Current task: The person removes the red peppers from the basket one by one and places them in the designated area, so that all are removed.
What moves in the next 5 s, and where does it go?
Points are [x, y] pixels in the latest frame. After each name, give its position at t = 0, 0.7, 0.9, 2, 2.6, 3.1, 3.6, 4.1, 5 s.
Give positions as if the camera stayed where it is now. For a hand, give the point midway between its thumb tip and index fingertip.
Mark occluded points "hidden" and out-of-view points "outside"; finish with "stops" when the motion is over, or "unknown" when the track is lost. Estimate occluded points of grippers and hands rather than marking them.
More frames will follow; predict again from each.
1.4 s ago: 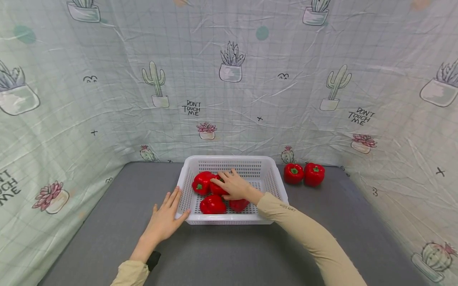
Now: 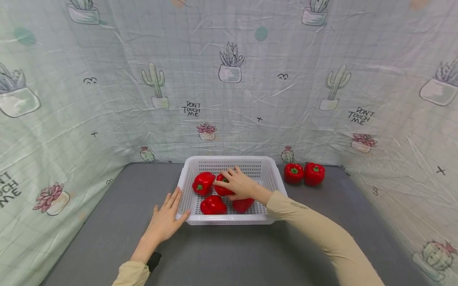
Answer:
red bell pepper: [224, 184] [231, 179] [236, 177] [273, 173] [297, 174] [315, 173] [330, 174] [337, 175] [338, 177]
right hand: [219, 191] [227, 186] [232, 185] [267, 178] [292, 175] [309, 172] [323, 172] [332, 171] [335, 174]

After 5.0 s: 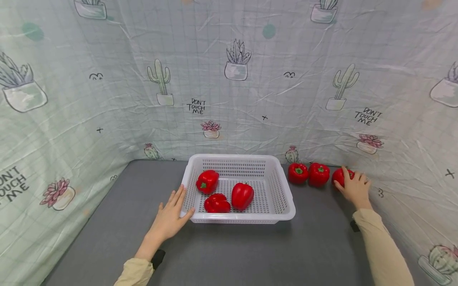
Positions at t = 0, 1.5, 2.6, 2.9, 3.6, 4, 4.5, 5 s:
right hand: [340, 175] [337, 178] [338, 173] [334, 171] [306, 176] [293, 176] [266, 181] [246, 185]

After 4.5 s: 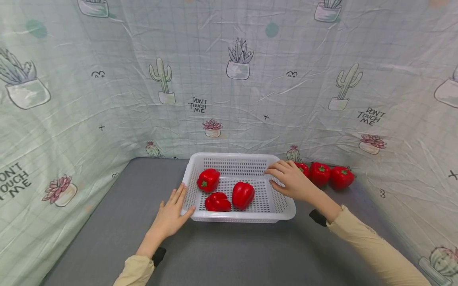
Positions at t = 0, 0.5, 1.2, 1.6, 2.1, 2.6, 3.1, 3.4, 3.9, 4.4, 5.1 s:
red bell pepper: [243, 195] [243, 195] [243, 195] [242, 196] [243, 197] [244, 193] [246, 187] [248, 183] [255, 181] [263, 180] [276, 178]
right hand: [266, 180] [246, 184] [236, 190] [239, 195] [241, 194] [242, 192] [243, 189] [244, 186] [252, 185] [259, 182] [271, 180]

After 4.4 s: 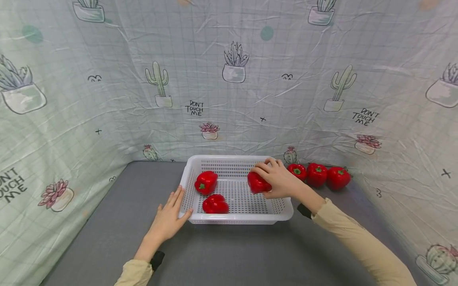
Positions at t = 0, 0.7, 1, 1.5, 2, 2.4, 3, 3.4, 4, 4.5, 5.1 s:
red bell pepper: [260, 181] [272, 179] [279, 179] [294, 179] [306, 182] [309, 185] [307, 187] [305, 189] stops
right hand: [256, 184] [268, 181] [274, 184] [288, 186] [300, 188] [304, 185] [303, 185] [301, 187] [298, 188] [299, 190] [300, 192]

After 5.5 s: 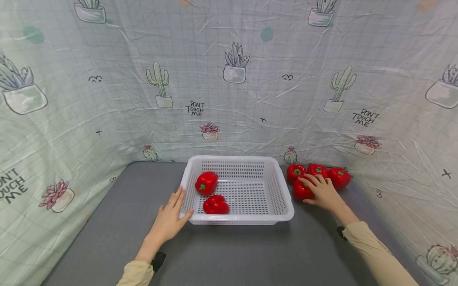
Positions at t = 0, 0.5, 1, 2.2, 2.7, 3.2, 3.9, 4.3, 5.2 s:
red bell pepper: [216, 205] [216, 205] [216, 205] [216, 205] [216, 205] [216, 205] [216, 204] [219, 202] [225, 198]
right hand: [301, 191] [296, 185] [277, 181] [224, 186] [217, 200] [216, 206] [217, 205] [219, 204] [224, 198]

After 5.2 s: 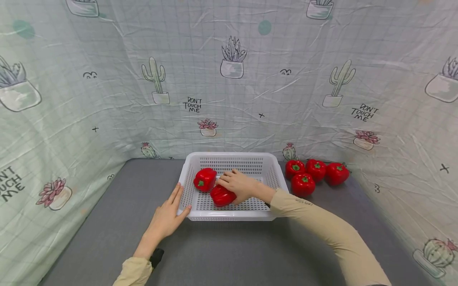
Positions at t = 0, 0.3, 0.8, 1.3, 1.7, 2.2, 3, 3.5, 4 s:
red bell pepper: [223, 195] [224, 191] [228, 185] [238, 182] [249, 182] [261, 182] [290, 183] [311, 182] [323, 179]
right hand: [222, 195] [224, 193] [226, 189] [234, 188] [245, 188] [255, 187] [283, 184] [303, 180] [317, 175]

